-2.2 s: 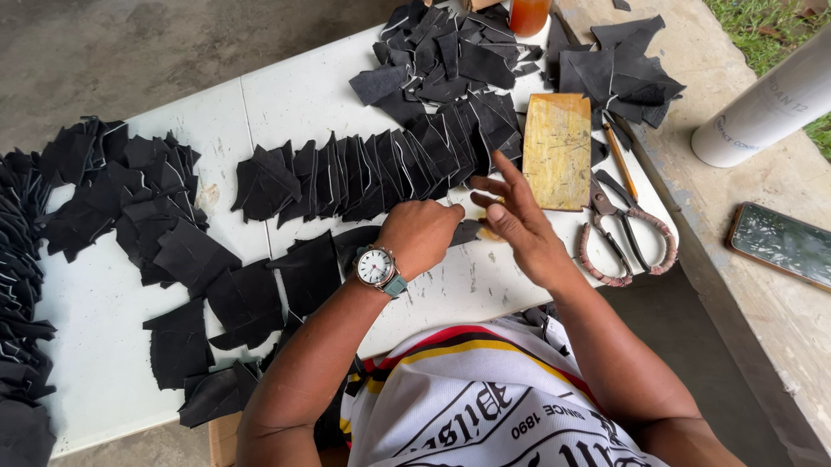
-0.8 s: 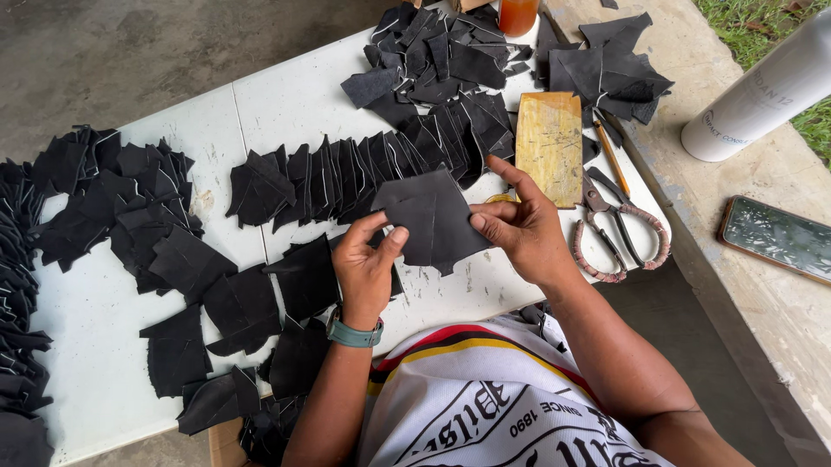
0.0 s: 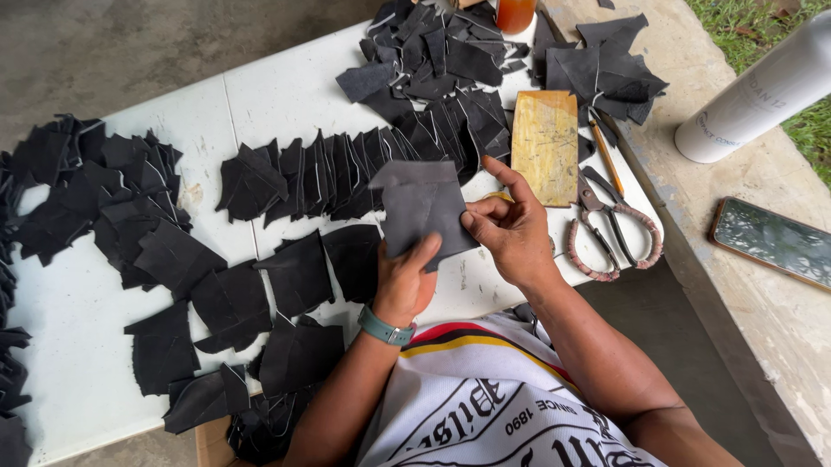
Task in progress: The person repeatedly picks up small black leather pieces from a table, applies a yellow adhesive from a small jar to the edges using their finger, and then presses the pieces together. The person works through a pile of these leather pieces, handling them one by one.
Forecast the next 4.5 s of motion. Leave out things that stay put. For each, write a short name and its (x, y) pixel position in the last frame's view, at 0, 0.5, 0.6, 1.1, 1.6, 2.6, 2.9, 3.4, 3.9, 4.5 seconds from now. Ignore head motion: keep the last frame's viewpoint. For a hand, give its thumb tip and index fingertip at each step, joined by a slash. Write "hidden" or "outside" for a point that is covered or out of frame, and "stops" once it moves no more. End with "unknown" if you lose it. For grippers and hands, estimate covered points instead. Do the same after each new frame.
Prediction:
black leather pieces, small stack: (423, 210) (398, 217) (398, 218) (411, 221) (419, 224) (405, 224) (410, 224) (425, 228) (415, 221) (409, 215)
left hand: (433, 245)/(434, 216) (406, 235)/(405, 217) (405, 240)/(406, 219) (413, 243)/(413, 229) (415, 246)/(427, 242) (404, 244)/(408, 235) (409, 245)/(413, 239) (422, 250)/(426, 239) (416, 240)/(418, 226) (414, 236)/(418, 218)
right hand: (467, 221)/(487, 164) (481, 250)/(489, 216) (479, 255)/(490, 227) (513, 269)/(495, 223) (482, 242)/(464, 187) (492, 245)/(486, 216) (515, 259)/(505, 225) (486, 266)/(465, 204) (473, 299)/(446, 256) (461, 310)/(441, 263)

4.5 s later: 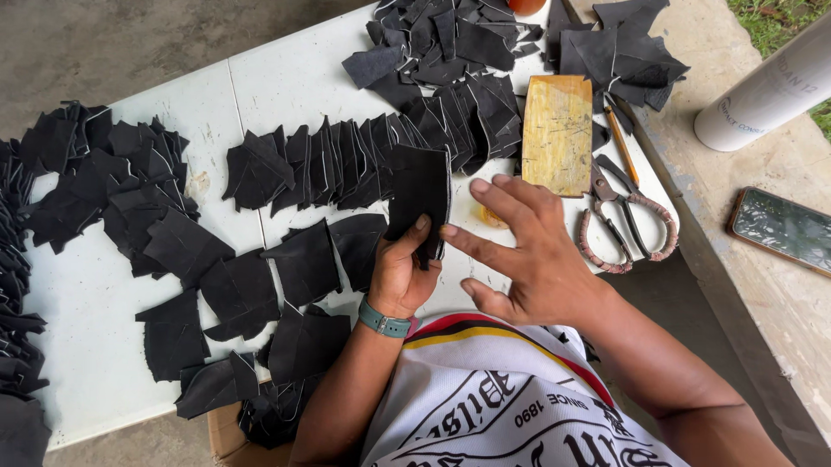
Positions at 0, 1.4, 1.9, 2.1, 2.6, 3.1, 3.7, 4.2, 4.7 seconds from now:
black leather pieces, small stack: (419, 200) (427, 215) (416, 204) (416, 204) (425, 210) (431, 215) (423, 206) (409, 209) (411, 209)
left hand: (424, 221)/(428, 202) (424, 233)/(435, 228) (421, 224)/(424, 206) (418, 222)/(426, 210) (423, 231)/(432, 229) (430, 239)/(440, 235) (423, 223)/(430, 218) (411, 233)/(415, 216) (421, 238)/(423, 220)
right hand: (471, 295)/(452, 246) (487, 225)/(476, 168) (464, 297)/(441, 259) (456, 323)/(429, 279) (467, 261)/(455, 222) (491, 234)/(477, 184) (458, 288)/(444, 249) (514, 224)/(510, 198) (492, 252)/(487, 211)

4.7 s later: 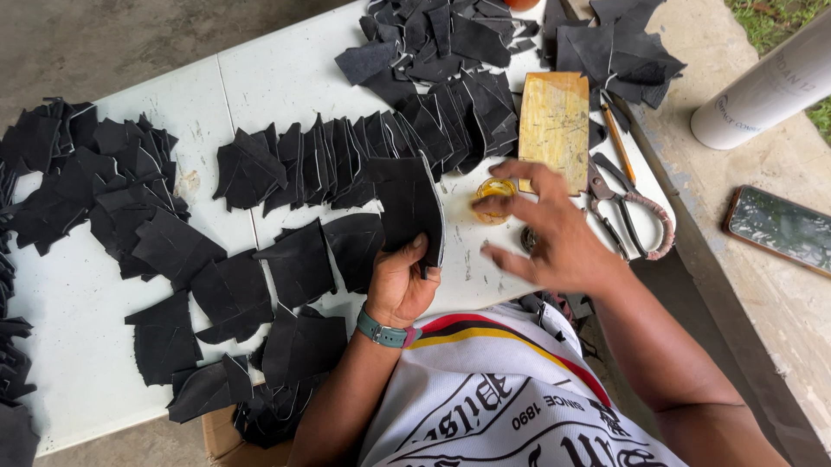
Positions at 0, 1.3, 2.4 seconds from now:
black leather pieces, small stack: (408, 210) (378, 181) (429, 222)
left hand: (418, 239)/(419, 221) (376, 213)/(380, 184) (413, 221)/(414, 209)
right hand: (489, 254)/(484, 213) (518, 200)/(538, 111) (505, 231)/(498, 138)

